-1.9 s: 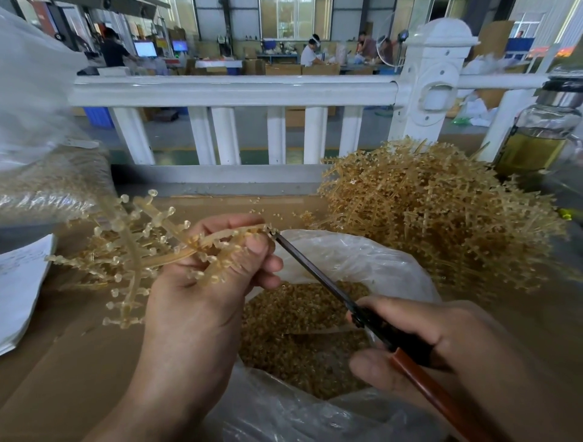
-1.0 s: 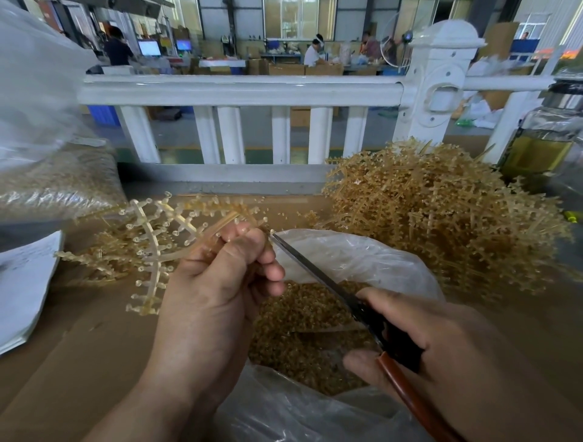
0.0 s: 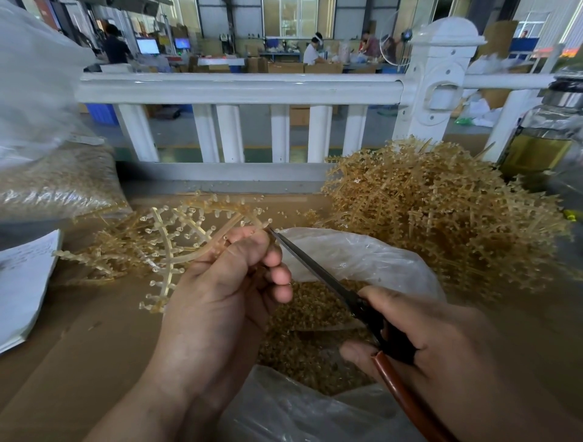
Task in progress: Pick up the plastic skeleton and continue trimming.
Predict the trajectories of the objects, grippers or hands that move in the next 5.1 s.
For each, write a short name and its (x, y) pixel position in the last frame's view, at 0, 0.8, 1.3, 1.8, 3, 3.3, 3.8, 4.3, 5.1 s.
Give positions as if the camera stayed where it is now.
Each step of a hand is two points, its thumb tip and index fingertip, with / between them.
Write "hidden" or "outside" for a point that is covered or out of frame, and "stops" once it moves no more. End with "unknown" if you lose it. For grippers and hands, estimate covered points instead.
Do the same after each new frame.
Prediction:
amber branched plastic skeleton: (205, 246) (211, 248) (209, 250) (210, 249) (219, 248) (217, 250) (213, 251) (211, 250) (217, 248)
left hand: (269, 237)/(266, 251) (274, 244)/(272, 250) (267, 234)/(275, 242) (271, 231)/(277, 256) (272, 238)/(282, 253) (271, 238)/(280, 251) (272, 245)/(270, 242) (266, 241)/(270, 243) (271, 243)/(282, 249)
right hand: (339, 348)/(344, 299) (339, 350)/(351, 308) (343, 364)/(342, 301) (353, 377)/(342, 272) (340, 349)/(356, 298) (341, 365)/(346, 300) (347, 370)/(340, 281) (350, 373)/(344, 281) (332, 346)/(340, 300)

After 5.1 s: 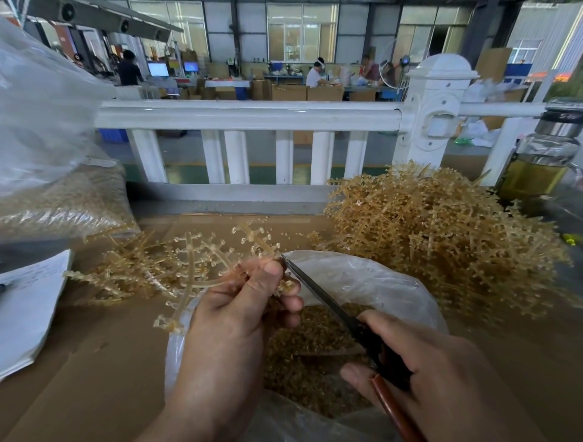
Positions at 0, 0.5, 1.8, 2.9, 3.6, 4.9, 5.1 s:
left hand: (278, 269)/(288, 274) (285, 260)/(283, 269) (283, 266)/(293, 272) (268, 260)/(275, 266) (285, 262)/(285, 272) (282, 264)/(292, 272) (279, 255)/(284, 267)
right hand: (336, 372)/(344, 324) (340, 391)/(350, 306) (343, 373)/(348, 321) (349, 401)/(340, 307) (336, 375)/(344, 315) (341, 375)/(350, 337) (352, 390)/(343, 319)

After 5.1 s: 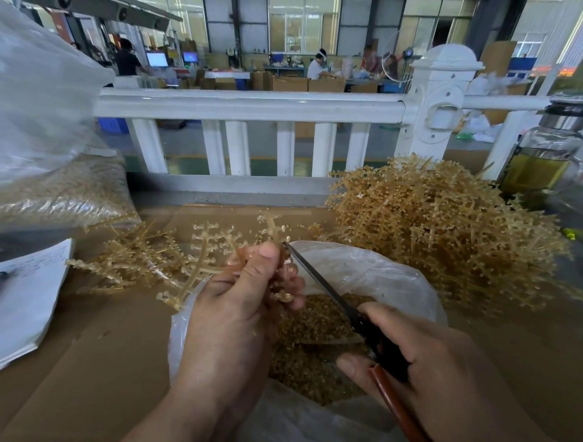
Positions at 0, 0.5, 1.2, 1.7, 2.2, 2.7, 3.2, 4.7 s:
amber branched plastic skeleton: (233, 268) (229, 265) (233, 268) (241, 268) (240, 267) (242, 269) stops
left hand: (282, 243)/(287, 255) (275, 245)/(276, 247) (283, 244)/(285, 265) (286, 254)/(289, 263) (286, 258)/(289, 263) (285, 255)/(294, 264) (287, 253)/(297, 272) (291, 258)/(298, 270)
right hand: (354, 373)/(345, 307) (352, 364)/(346, 307) (345, 377)/(343, 291) (339, 367)/(343, 300) (339, 365)/(351, 300) (343, 371)/(351, 311) (341, 363)/(349, 317) (343, 360)/(355, 324)

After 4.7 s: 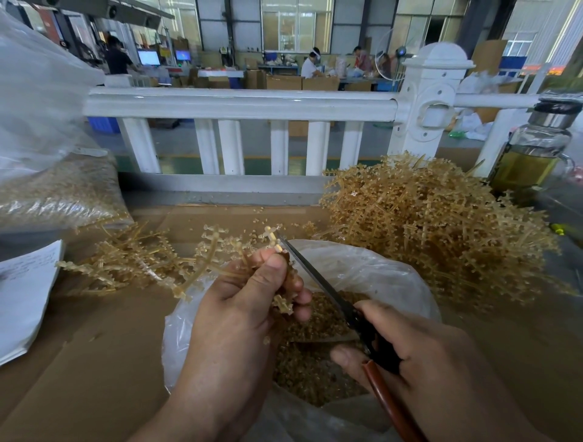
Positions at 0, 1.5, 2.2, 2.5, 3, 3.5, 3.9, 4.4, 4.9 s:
amber branched plastic skeleton: (237, 272) (242, 270) (248, 272) (241, 270) (251, 272) (258, 274) (257, 275) (255, 273) (252, 273)
scissors with red-brown handle: (357, 321) (358, 319) (361, 319) (359, 322) (363, 317) (362, 315) (364, 317) (364, 317) (369, 310)
left hand: (284, 257)/(290, 269) (286, 258)/(294, 268) (295, 264)/(301, 274) (289, 260)/(295, 269) (299, 266)/(302, 272) (316, 271)/(313, 275) (305, 271)/(312, 276) (302, 270)/(306, 277) (303, 264)/(303, 272)
right hand: (335, 357)/(348, 322) (338, 380)/(334, 310) (336, 372)/(332, 301) (344, 393)/(332, 301) (345, 370)/(335, 295) (338, 355)/(336, 306) (342, 362)/(338, 310) (351, 360)/(347, 297) (349, 346)/(347, 303)

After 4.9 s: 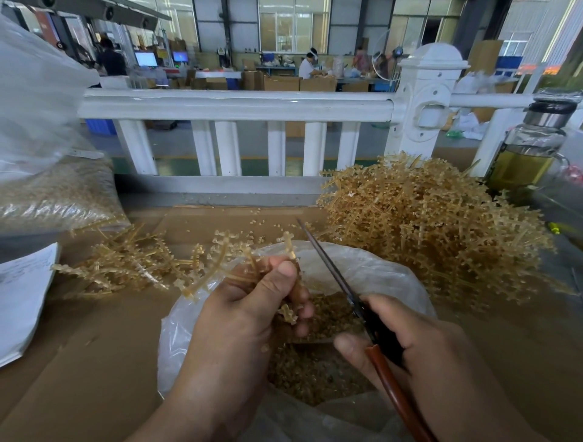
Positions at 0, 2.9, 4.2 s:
amber branched plastic skeleton: (247, 276) hidden (231, 232)
scissors with red-brown handle: (363, 312) hidden (348, 311)

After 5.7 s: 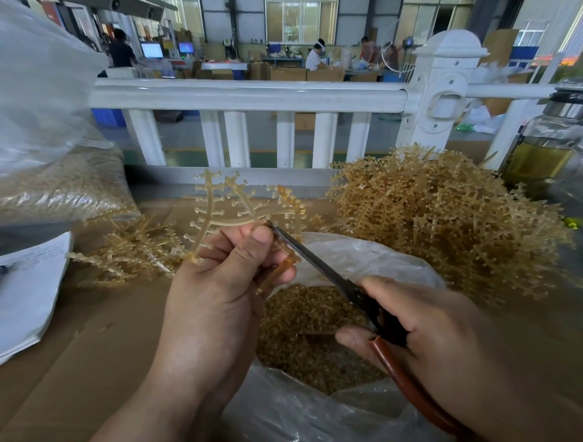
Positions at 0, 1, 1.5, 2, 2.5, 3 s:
left hand: (269, 234)/(268, 241) (276, 227)/(268, 243) (266, 234)/(269, 239) (262, 235)/(269, 241) (264, 234)/(267, 231) (259, 234)/(263, 227)
right hand: (341, 334)/(349, 306) (341, 339)/(348, 305) (338, 333)/(338, 300) (335, 334)/(337, 296) (336, 338)/(334, 300) (336, 349)/(334, 292)

